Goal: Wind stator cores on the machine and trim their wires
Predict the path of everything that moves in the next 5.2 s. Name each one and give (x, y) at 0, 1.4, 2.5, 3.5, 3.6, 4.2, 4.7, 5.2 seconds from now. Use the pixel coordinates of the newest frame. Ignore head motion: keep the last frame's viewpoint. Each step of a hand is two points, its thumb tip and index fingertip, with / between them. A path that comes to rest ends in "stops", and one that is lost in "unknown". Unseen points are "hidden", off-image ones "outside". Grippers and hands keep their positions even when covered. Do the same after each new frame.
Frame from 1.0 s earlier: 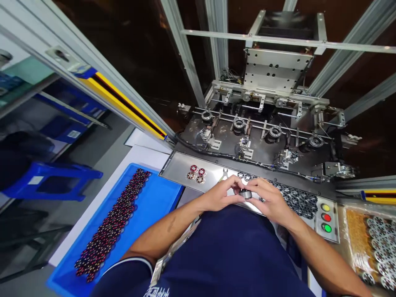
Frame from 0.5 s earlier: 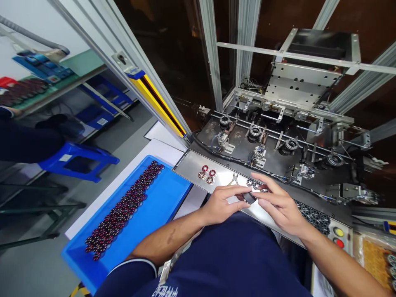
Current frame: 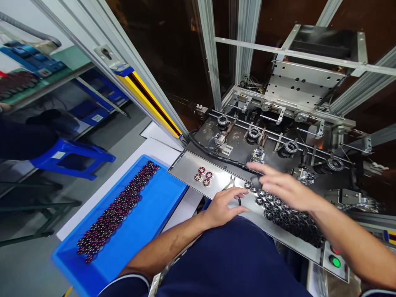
unwound grey stator core: (256, 181) (253, 132) stops
unwound grey stator core: hidden (240, 196) (242, 206) (290, 147) stops
left hand: (248, 213)/(249, 192) (241, 202)/(241, 196) (242, 216)/(246, 199) (259, 223)/(268, 218) (259, 225)/(267, 218) (263, 226)/(262, 219) (253, 223)/(242, 194) (245, 225)/(246, 203)
right hand: (262, 185)/(255, 191) (249, 134)/(251, 132) (253, 210)/(241, 205) (293, 148)/(291, 152) (293, 148)/(290, 151) (285, 150)/(285, 147) (259, 226)/(253, 192) (256, 223)/(242, 213)

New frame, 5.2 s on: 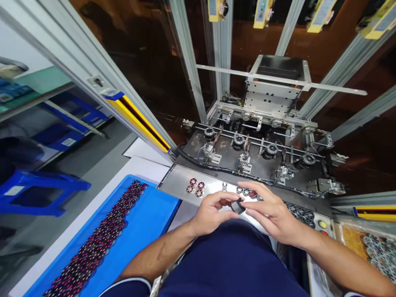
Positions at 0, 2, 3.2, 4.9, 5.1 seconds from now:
unwound grey stator core: (238, 206) (309, 159) hidden (307, 154) (307, 154)
left hand: (239, 219)/(237, 200) (190, 189)/(182, 181) (194, 188)/(188, 181) (206, 139)/(210, 129) (203, 140)/(210, 131)
right hand: (247, 215)/(234, 207) (308, 160)/(307, 162) (294, 155)/(278, 148) (296, 200)/(296, 181) (277, 205)/(273, 188)

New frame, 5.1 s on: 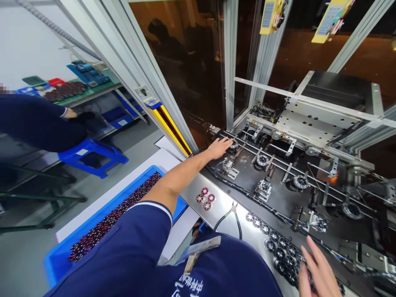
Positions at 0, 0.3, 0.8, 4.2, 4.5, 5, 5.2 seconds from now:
left hand: (225, 152)/(233, 144) (240, 152)/(247, 139) (256, 170)/(266, 165) (205, 193)/(203, 184) stops
right hand: (295, 269)/(295, 248) (279, 260)/(277, 242) (280, 263)/(277, 246) unknown

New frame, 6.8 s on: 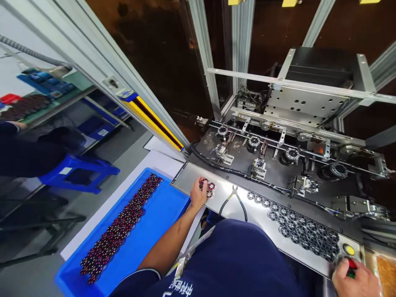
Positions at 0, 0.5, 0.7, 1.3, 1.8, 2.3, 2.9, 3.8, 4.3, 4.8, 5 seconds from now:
left hand: (205, 182)/(202, 176) (205, 182)/(202, 176) (205, 182)/(202, 176) (205, 183)/(202, 176) (205, 183)/(201, 177) (205, 183)/(201, 177) (205, 183)/(201, 176) (206, 181)/(202, 176) (205, 181)/(202, 175) (187, 185)/(183, 178) (172, 188)/(177, 185)

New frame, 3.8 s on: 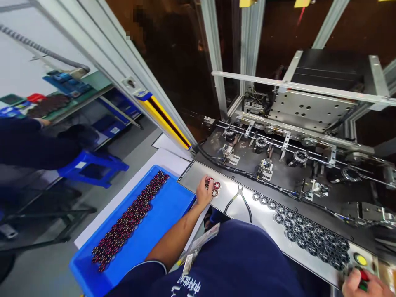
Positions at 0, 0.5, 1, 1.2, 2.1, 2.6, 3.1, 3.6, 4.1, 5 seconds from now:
left hand: (212, 181)/(209, 175) (212, 181)/(208, 175) (194, 184)/(191, 177) (180, 185)/(185, 183) (227, 142)/(230, 130) (228, 146)/(232, 132) (227, 145)/(232, 133) (251, 149)/(252, 140) (259, 156)/(264, 144) (255, 158)/(264, 145)

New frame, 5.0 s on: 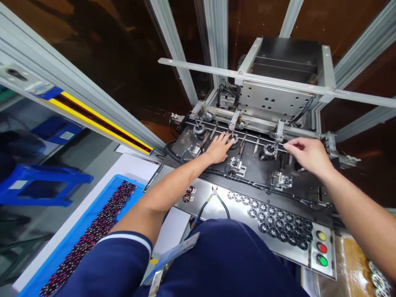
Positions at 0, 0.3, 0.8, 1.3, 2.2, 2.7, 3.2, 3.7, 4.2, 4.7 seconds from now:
left hand: (226, 156)/(234, 140) (240, 147)/(241, 141) (266, 166)/(272, 157) (267, 169)/(274, 153) (297, 170)/(307, 162) (296, 178)/(317, 168) (295, 178)/(316, 167) (295, 177)/(317, 167) (294, 179)/(321, 168) (294, 177)/(321, 169)
right hand: (281, 145)/(282, 148) (278, 152)/(282, 157) (274, 151)/(277, 152) (272, 143)/(274, 143) (323, 171)/(327, 169) (316, 157)/(318, 158) unknown

